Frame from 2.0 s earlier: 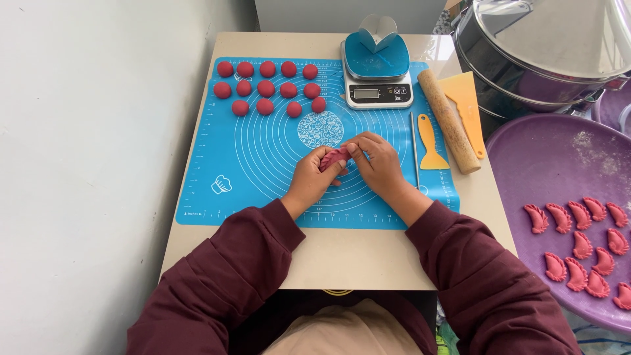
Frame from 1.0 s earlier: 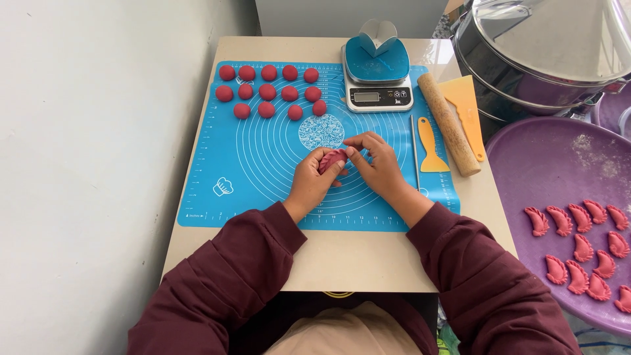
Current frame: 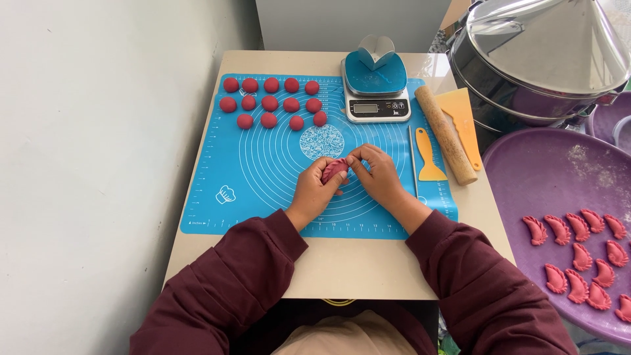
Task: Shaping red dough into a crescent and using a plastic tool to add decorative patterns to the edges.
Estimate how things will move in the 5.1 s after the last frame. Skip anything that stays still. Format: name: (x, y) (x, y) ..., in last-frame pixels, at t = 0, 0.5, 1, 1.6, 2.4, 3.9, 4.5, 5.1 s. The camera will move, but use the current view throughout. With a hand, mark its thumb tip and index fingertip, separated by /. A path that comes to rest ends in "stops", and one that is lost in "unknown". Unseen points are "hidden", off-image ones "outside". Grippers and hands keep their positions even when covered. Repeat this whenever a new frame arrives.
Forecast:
red crescent dumpling: (334, 169) (332, 166) (333, 167) (332, 163) (325, 157) (341, 200) (338, 214) (335, 216)
small orange plastic spatula: (426, 157) (426, 157) (426, 157) (426, 157) (423, 153) (371, 169) (360, 181) (351, 191)
left hand: (345, 173)/(344, 167) (340, 169)/(340, 164) (342, 172)/(341, 162) (341, 172)/(337, 155) (330, 159)/(318, 136) (344, 192)/(350, 187) (345, 199)/(353, 202) (344, 204)/(353, 209)
right hand: (349, 155)/(346, 163) (347, 153)/(346, 156) (346, 156)/(341, 163) (374, 145)/(378, 140) (425, 167)/(434, 152) (374, 172)/(377, 171) (361, 188)/(358, 192) (356, 194)/(352, 200)

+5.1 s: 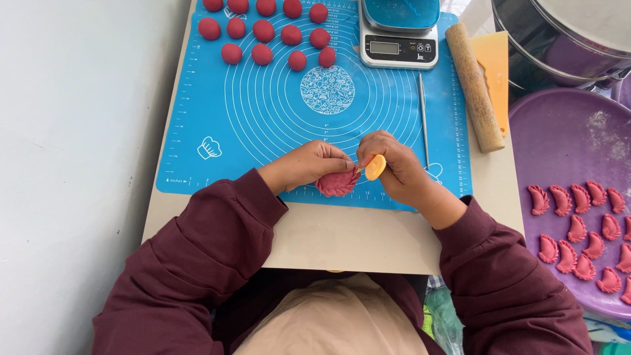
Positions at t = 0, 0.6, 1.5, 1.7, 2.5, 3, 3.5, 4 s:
red crescent dumpling: (338, 181) (340, 177) (340, 175) (342, 169) (342, 168) (345, 163) (346, 163) (349, 159)
small orange plastic spatula: (373, 166) (384, 159) (389, 160) (392, 158) (384, 164) (384, 161) (379, 161) (394, 149)
left hand: (350, 168)/(359, 174) (352, 161)/(359, 167) (352, 160)/(359, 163) (349, 158)/(359, 154) (352, 159)/(363, 149) (350, 157)/(359, 143) stops
right hand: (366, 159)/(362, 166) (373, 156)/(372, 160) (375, 153)/(373, 160) (376, 152)/(377, 158) (374, 152)/(371, 160) (380, 150)/(374, 159) (376, 151)/(371, 158) (384, 143)/(379, 149)

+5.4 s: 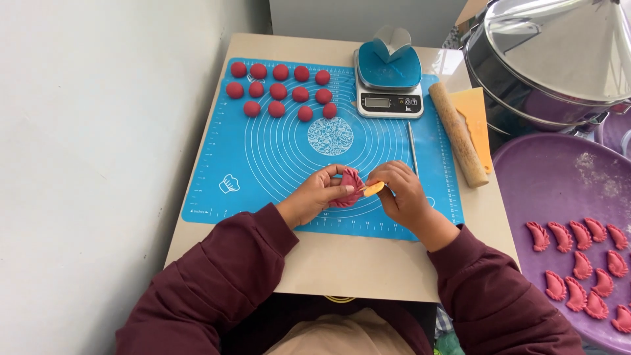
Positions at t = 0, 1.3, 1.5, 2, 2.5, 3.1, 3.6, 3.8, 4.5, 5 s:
red crescent dumpling: (349, 188) (348, 182) stops
small orange plastic spatula: (372, 189) (423, 132) (422, 132) (415, 136) (414, 137) (398, 163) (398, 157) (398, 157) (385, 175) (381, 178)
left hand: (352, 191)/(357, 173) (351, 182)/(355, 170) (352, 185)/(356, 173) (352, 184)/(357, 173) (352, 180)/(357, 175) stops
right hand: (372, 180)/(368, 185) (410, 146)/(412, 140) (401, 146)/(409, 136) (393, 150)/(397, 144) (392, 151)/(395, 146) (377, 168)/(376, 167) (380, 165)/(378, 166) (380, 166)/(378, 166) (373, 171)/(369, 175) (372, 170)/(368, 176)

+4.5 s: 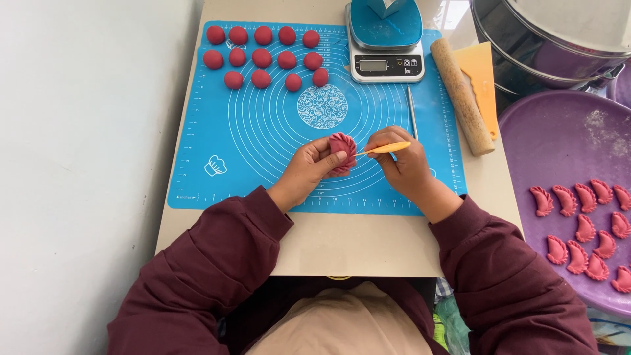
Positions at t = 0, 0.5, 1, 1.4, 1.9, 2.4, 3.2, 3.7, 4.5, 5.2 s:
red crescent dumpling: (342, 154) (342, 155) (343, 153) (337, 147) (339, 149) (339, 149) (338, 145) (338, 146) (334, 141) (329, 141)
small orange plastic spatula: (384, 149) (378, 153) (375, 152) (388, 145) (377, 149) (369, 154) (369, 158) (366, 158) (382, 154) (379, 148)
left hand: (346, 153)/(352, 144) (345, 154)/(351, 145) (347, 158)/(352, 145) (342, 152)/(345, 135) (344, 154)/(347, 137) (343, 154)/(346, 138) (341, 154)/(345, 133) (340, 153)/(343, 132) (339, 147)/(339, 134) (338, 146)/(334, 136)

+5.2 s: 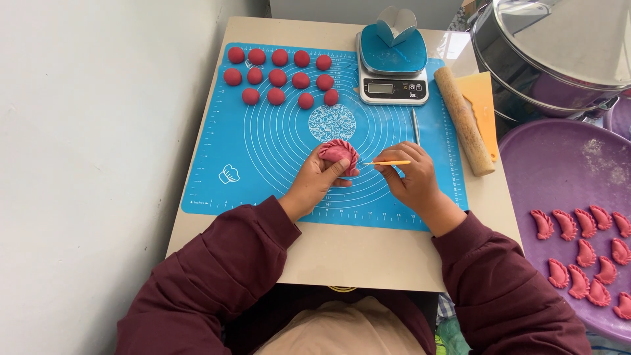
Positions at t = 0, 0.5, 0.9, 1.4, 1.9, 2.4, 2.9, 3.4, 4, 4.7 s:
small orange plastic spatula: (386, 164) (390, 158) (387, 164) (379, 173) (380, 173) (389, 170) (384, 172) (377, 172) (380, 171) (375, 171)
left hand: (348, 160)/(344, 150) (352, 164)/(352, 155) (355, 164)/(353, 153) (356, 168)/(357, 157) (358, 170)/(359, 160) (352, 166)/(352, 152) (354, 167)/(354, 154) (356, 170)/(355, 156) (352, 169)/(350, 150) (352, 170)/(351, 150)
right hand: (377, 160)/(374, 161) (377, 156)/(376, 159) (372, 159)/(371, 161) (370, 166)/(368, 165) (368, 170)/(368, 164) (381, 160)/(375, 164) (373, 162)/(368, 167) (370, 164)/(367, 166) (373, 165)/(369, 167) (367, 164)/(367, 167)

